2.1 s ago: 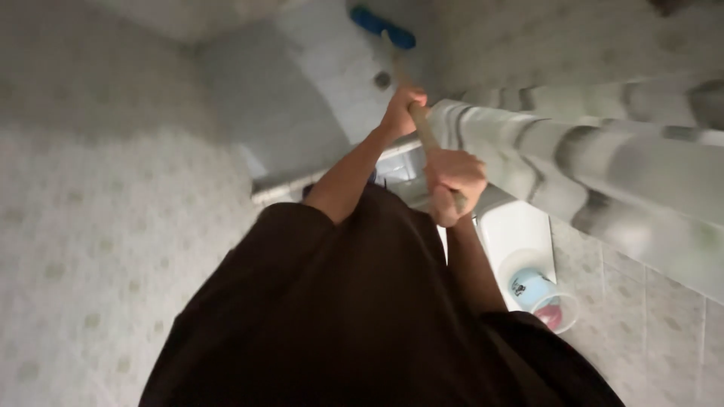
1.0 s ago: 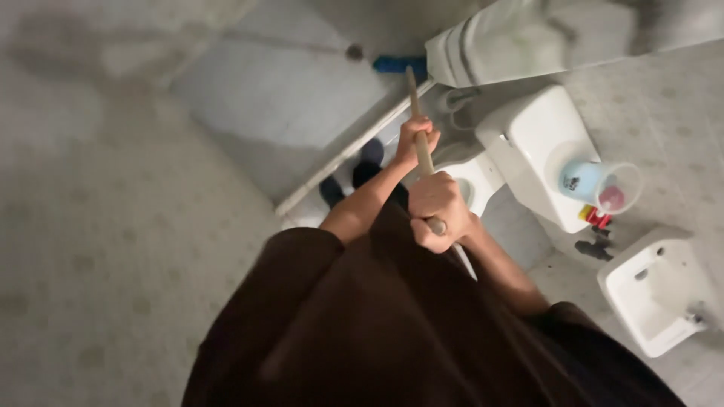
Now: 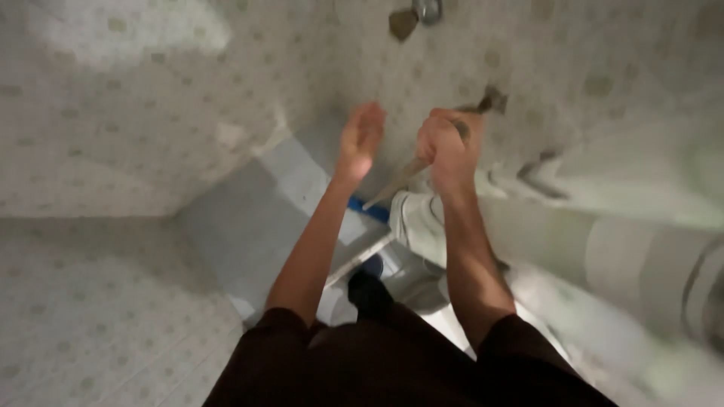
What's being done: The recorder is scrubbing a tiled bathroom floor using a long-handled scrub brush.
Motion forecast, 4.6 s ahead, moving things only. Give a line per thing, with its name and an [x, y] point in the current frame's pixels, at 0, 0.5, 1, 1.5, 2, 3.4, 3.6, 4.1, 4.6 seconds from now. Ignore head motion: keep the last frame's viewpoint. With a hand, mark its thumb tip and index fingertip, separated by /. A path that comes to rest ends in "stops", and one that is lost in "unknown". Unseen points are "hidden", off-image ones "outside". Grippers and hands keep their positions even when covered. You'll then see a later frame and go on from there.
long-handled blue scrub brush: [402, 179] [394, 146] [391, 136] [399, 120] [347, 92] [376, 81] [386, 85] [349, 121] [311, 154]
brown shower knob with chrome base: [404, 23] [399, 21] [399, 8] outside outside hidden hidden hidden hidden
left hand: [380, 128]/[379, 107] [404, 31]/[391, 13] [404, 13]/[391, 18] [382, 108]/[381, 98] [327, 82]/[331, 76] [354, 40]/[371, 35] [385, 80]/[389, 75] [365, 127]/[357, 125] [355, 164]/[353, 160]
right hand: [436, 125]/[434, 148] [438, 83]/[440, 113] [422, 84]/[426, 110] [394, 94]/[393, 102] [341, 43]/[336, 10] [379, 15]/[382, 39] [404, 18]/[416, 45] [389, 79]/[380, 87] [368, 114]/[376, 134]

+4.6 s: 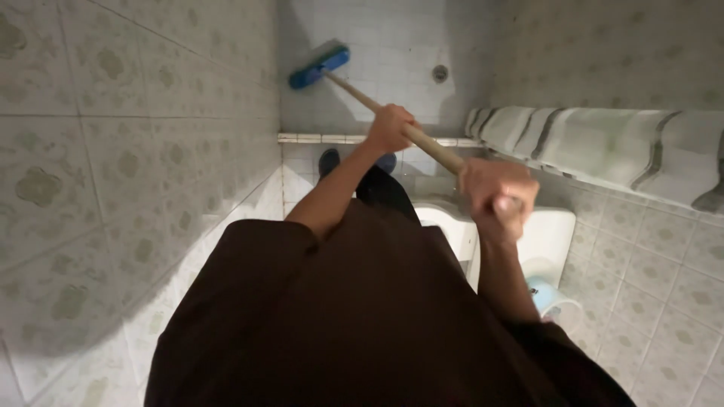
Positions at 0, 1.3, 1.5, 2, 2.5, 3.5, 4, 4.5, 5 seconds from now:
long-handled blue scrub brush: [385, 114] [413, 143] [394, 101] [409, 153] [351, 143] [378, 142] [401, 180] [396, 191] [383, 171]
left hand: [414, 136]/[416, 132] [436, 187]/[429, 184] [418, 138]/[409, 132] [437, 157]/[426, 157] [395, 144]/[383, 149] [397, 150]/[387, 145] [413, 184]/[407, 180] [416, 179]/[402, 187] [398, 169]/[383, 175]
right hand: [498, 204]/[478, 212] [462, 282]/[465, 300] [434, 214]/[427, 222] [438, 215]/[440, 225] [481, 188]/[461, 207] [614, 266]/[568, 253] unknown

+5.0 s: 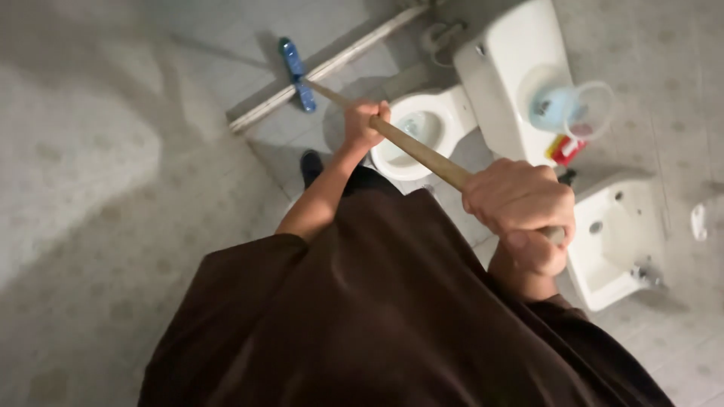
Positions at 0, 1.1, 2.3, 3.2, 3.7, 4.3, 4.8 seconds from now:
long-handled blue scrub brush: [376, 122] [436, 69] [421, 75] [381, 94] [376, 101] [396, 108] [422, 98]
left hand: [390, 105]/[380, 121] [447, 51]/[435, 66] [430, 63]/[413, 70] [404, 90]/[388, 108] [405, 109]/[379, 119] [409, 108]/[396, 110] [424, 119]/[410, 115]
right hand: [519, 237]/[531, 238] [496, 199]/[501, 214] [469, 186]/[480, 188] [577, 189]/[567, 219] [516, 108]/[489, 133] [521, 55]/[495, 88] [476, 106]/[515, 101]

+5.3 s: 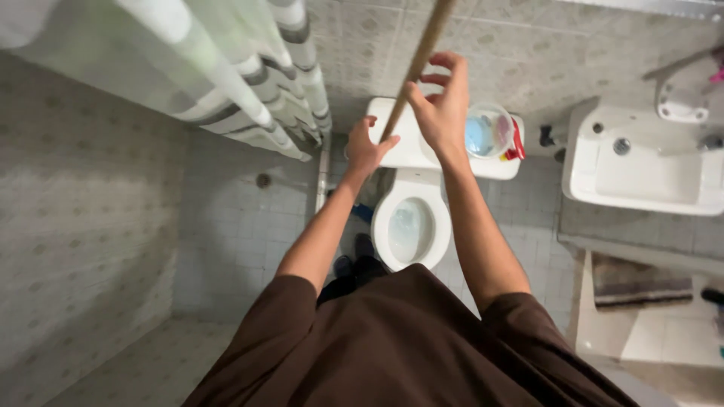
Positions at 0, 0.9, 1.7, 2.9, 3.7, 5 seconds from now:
long-handled blue scrub brush: [393, 119] [402, 129] [413, 124] [413, 124] [413, 124] [395, 88]
green and white striped shower curtain: [209, 66] [209, 66] [209, 66] outside outside [173, 101]
left hand: [398, 137]/[375, 120] [368, 138]/[356, 119] [202, 119]/[160, 88] outside outside [397, 100]/[401, 88]
right hand: [410, 85]/[436, 57] [425, 77]/[457, 56] [238, 97]/[244, 42] outside outside [498, 48]/[535, 40]

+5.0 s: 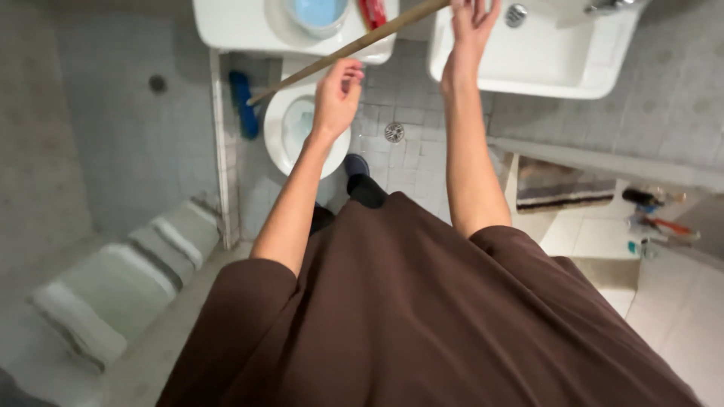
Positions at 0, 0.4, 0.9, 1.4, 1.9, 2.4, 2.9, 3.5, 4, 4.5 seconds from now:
long-handled blue scrub brush: [345, 52] outside [394, 22] [355, 39] [351, 51] [331, 57] [342, 74] [308, 75] [284, 68] [342, 15]
left hand: [354, 77]/[356, 63] [366, 59]/[359, 42] [417, 26]/outside [358, 11]/[364, 44] [358, 24]/[353, 46] [346, 50]/[341, 64] [357, 71]/[354, 76] [329, 76]/[322, 79] [297, 52]/[299, 63] [375, 5]/[372, 22]
right hand: [460, 3]/outside outside outside outside [430, 71]/[435, 100] [439, 77]/[442, 100] [449, 68]/[446, 96] [397, 36]/[407, 44] [370, 26]/[376, 33] outside/[442, 1]

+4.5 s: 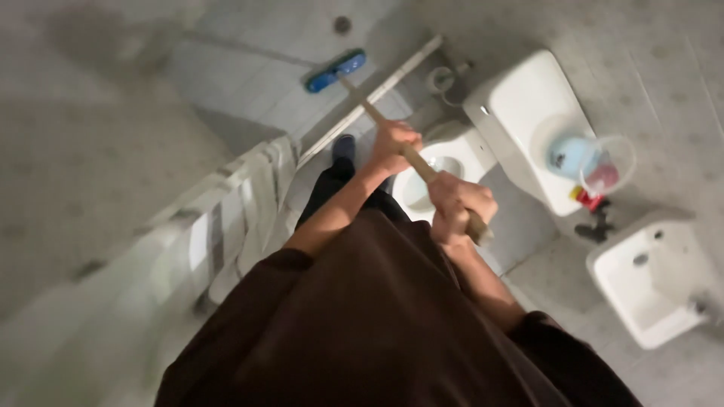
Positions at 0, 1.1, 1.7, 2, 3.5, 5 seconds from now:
long-handled blue scrub brush: [390, 131] [414, 129] [385, 103] [404, 140] [402, 153] [398, 121]
left hand: [421, 140]/[411, 148] [430, 151]/[419, 150] [411, 135]/[402, 131] [428, 167]/[417, 167] [441, 149]/[432, 157] [417, 146]/[413, 141]
right hand: [451, 194]/[441, 205] [460, 204]/[445, 215] [436, 193]/[431, 204] [473, 249]/[456, 249] [530, 182]/[513, 190] [477, 192]/[474, 191]

